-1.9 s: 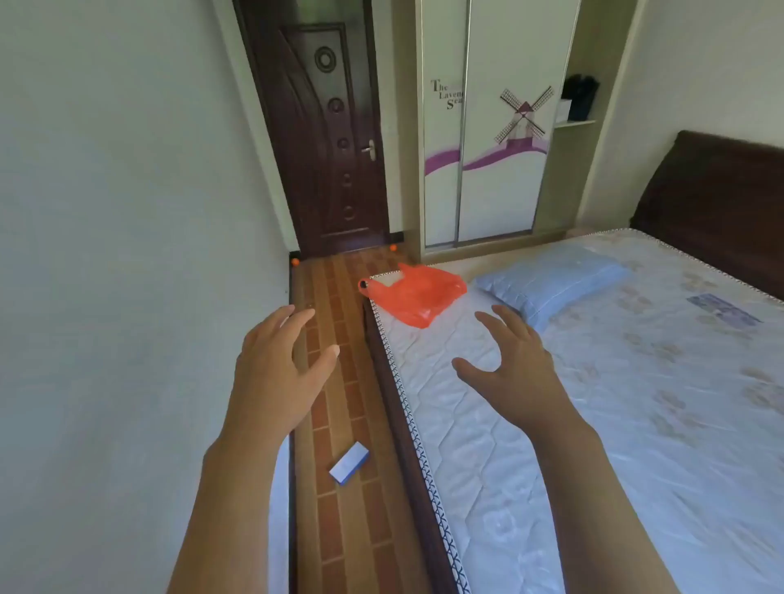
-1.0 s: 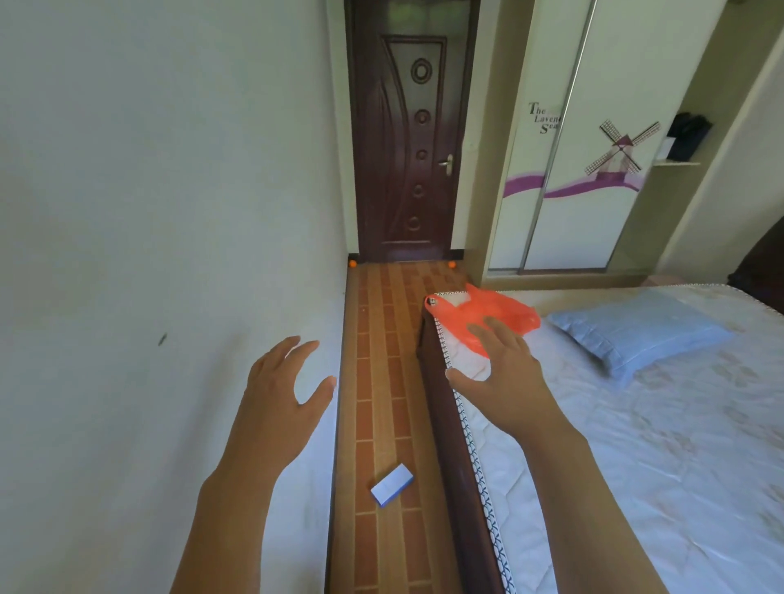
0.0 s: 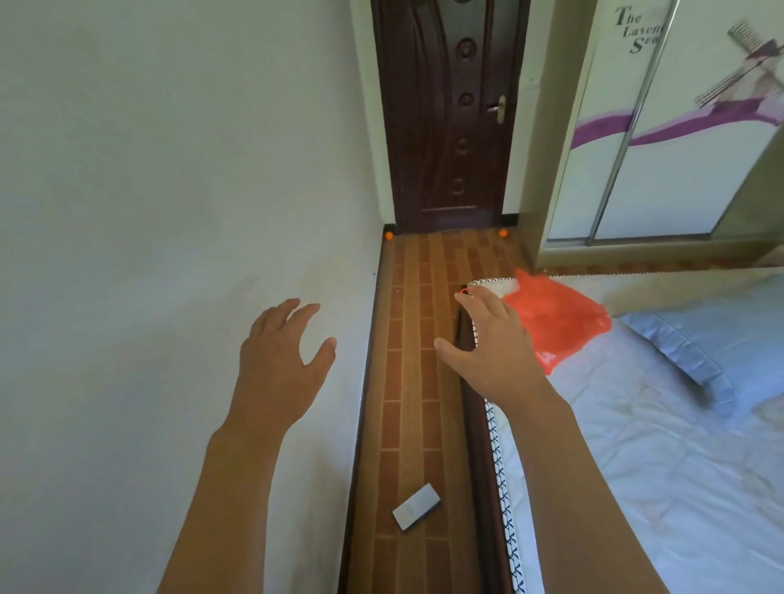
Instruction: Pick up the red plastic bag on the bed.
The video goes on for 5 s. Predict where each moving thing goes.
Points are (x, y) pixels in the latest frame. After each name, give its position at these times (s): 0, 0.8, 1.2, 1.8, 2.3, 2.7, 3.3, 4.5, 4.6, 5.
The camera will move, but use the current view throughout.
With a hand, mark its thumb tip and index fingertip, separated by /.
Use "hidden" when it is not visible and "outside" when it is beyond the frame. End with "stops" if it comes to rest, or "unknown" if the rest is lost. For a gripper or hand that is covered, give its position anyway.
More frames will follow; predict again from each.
left hand: (330, 337)/(315, 306) (331, 247)/(322, 230) (304, 238)/(298, 227) (360, 202)/(348, 189) (408, 184)/(399, 175) (419, 163)/(416, 154) (445, 160)/(447, 151) (524, 137)/(531, 132) (528, 140)/(536, 136) (532, 179)/(542, 178)
right hand: (438, 336)/(456, 291) (396, 252)/(411, 227) (354, 240)/(366, 215) (401, 199)/(407, 179) (441, 188)/(450, 174) (445, 170)/(455, 159) (464, 162)/(476, 159) (538, 155)/(556, 159) (539, 164)/(556, 166) (525, 201)/(543, 206)

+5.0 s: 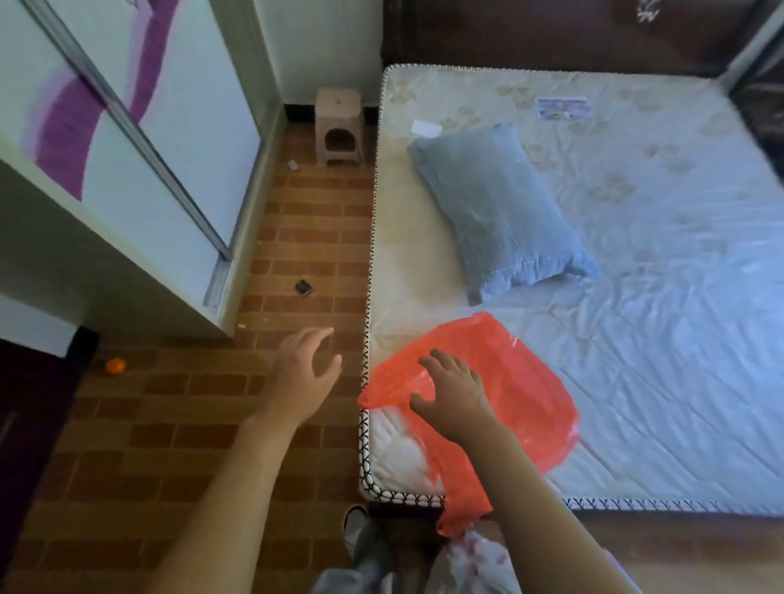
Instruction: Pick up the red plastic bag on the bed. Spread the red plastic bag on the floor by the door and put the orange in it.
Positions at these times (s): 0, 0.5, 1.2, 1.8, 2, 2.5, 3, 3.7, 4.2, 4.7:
red plastic bag: (490, 389) (490, 389) (490, 389) (490, 389) (474, 395) (447, 393) (371, 401) (245, 444) (188, 486) outside
left hand: (338, 356)/(333, 329) (372, 398)/(368, 379) (388, 418)/(379, 396) (382, 422)/(375, 399) (376, 418)/(375, 410) (372, 405)/(372, 404) (321, 398)/(319, 403) (108, 513)/(112, 527) outside outside
right hand: (411, 397)/(419, 356) (426, 457)/(431, 421) (444, 517)/(434, 481) (448, 515)/(439, 505) (445, 501)/(442, 500) (455, 465)/(443, 463) (442, 436)/(428, 430) (350, 405)/(336, 415) (256, 407)/(240, 418) (50, 508)/(55, 511)

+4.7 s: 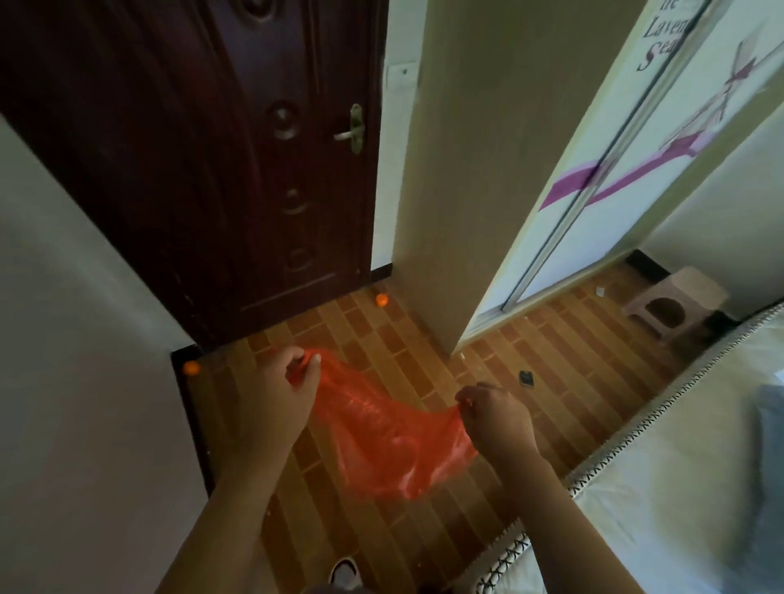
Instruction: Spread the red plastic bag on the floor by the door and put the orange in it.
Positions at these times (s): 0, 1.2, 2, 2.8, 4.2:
red plastic bag: (386, 437) (308, 332) (214, 313) (201, 326) (238, 343)
left hand: (315, 358)/(310, 362) (215, 294)/(214, 300) (93, 318)/(96, 314) (119, 322)/(121, 321) (191, 340)/(186, 336)
right hand: (464, 399)/(457, 400) (352, 281)/(336, 266) (254, 266)/(236, 250) (234, 287)/(221, 272) (262, 323)/(251, 312)

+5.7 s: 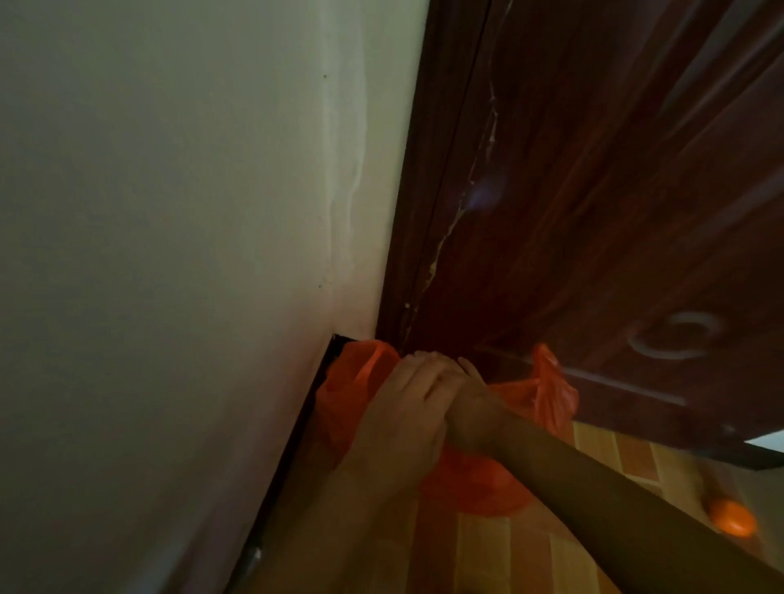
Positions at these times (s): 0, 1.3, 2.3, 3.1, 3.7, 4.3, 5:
red plastic bag: (472, 447) (435, 481) (424, 474) (410, 466) (417, 506) (411, 552) (406, 493)
left hand: (441, 402)/(457, 369) (348, 481)/(342, 457) (367, 472)/(372, 420) (409, 515)/(410, 464) outside (391, 509)/(397, 482) (381, 511)/(364, 457)
right hand: (421, 417)/(409, 363) (484, 522)/(470, 442) (477, 502)/(470, 431) (401, 455)/(399, 409) (420, 401)/(413, 389) (413, 447)/(407, 428) (415, 498)/(419, 425)

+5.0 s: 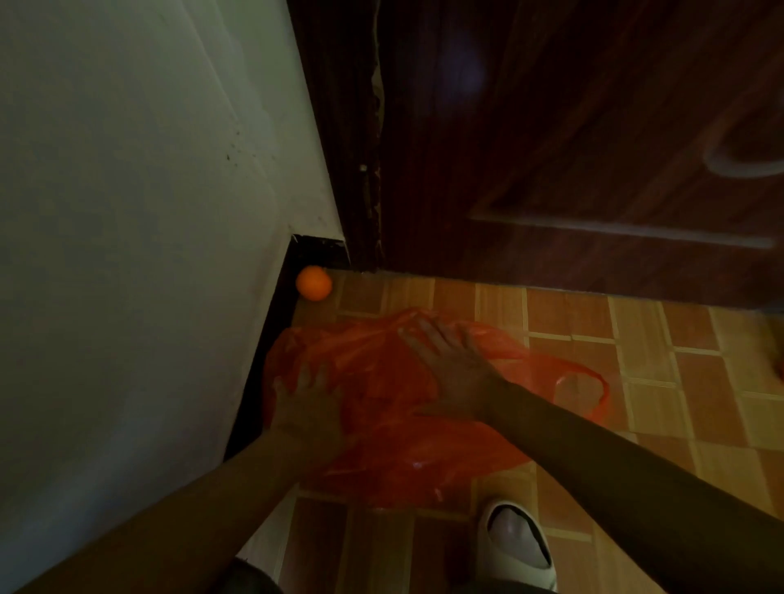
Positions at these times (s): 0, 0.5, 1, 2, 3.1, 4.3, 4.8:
red plastic bag: (398, 407) (417, 434) (403, 451) (399, 457) (385, 438) (394, 454) (390, 456)
small orange: (314, 283) (314, 283) (314, 283) (314, 283) (315, 298) (402, 412) (381, 439)
left hand: (368, 430)/(346, 373) (369, 442)/(358, 372) (357, 451)/(355, 390) (353, 460)/(350, 386) (340, 433)/(324, 370) (346, 439)/(341, 377) (335, 437)/(331, 382)
right hand: (408, 411)/(405, 326) (405, 525)/(377, 445) (403, 520)/(373, 482) (416, 433)/(393, 378) (318, 310)/(305, 278) (394, 422)/(385, 387) (375, 454)/(366, 418)

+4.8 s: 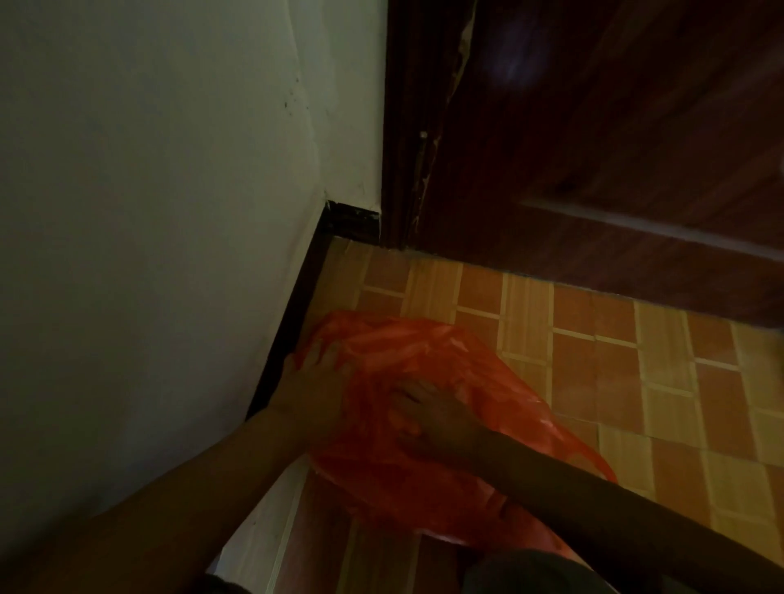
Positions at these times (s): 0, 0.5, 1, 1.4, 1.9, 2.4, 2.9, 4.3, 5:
red plastic bag: (416, 435) (429, 436) (426, 432) (465, 427) outside hidden hidden outside outside
small orange: (403, 418) (404, 412) (404, 412) (435, 410) outside outside outside outside outside
left hand: (362, 409)/(359, 355) (353, 378)/(344, 339) (331, 391)/(323, 372) (406, 416)/(377, 400) outside unknown
right hand: (398, 431)/(390, 394) (438, 412)/(431, 371) (514, 409)/(527, 376) (576, 430)/(569, 438) outside unknown

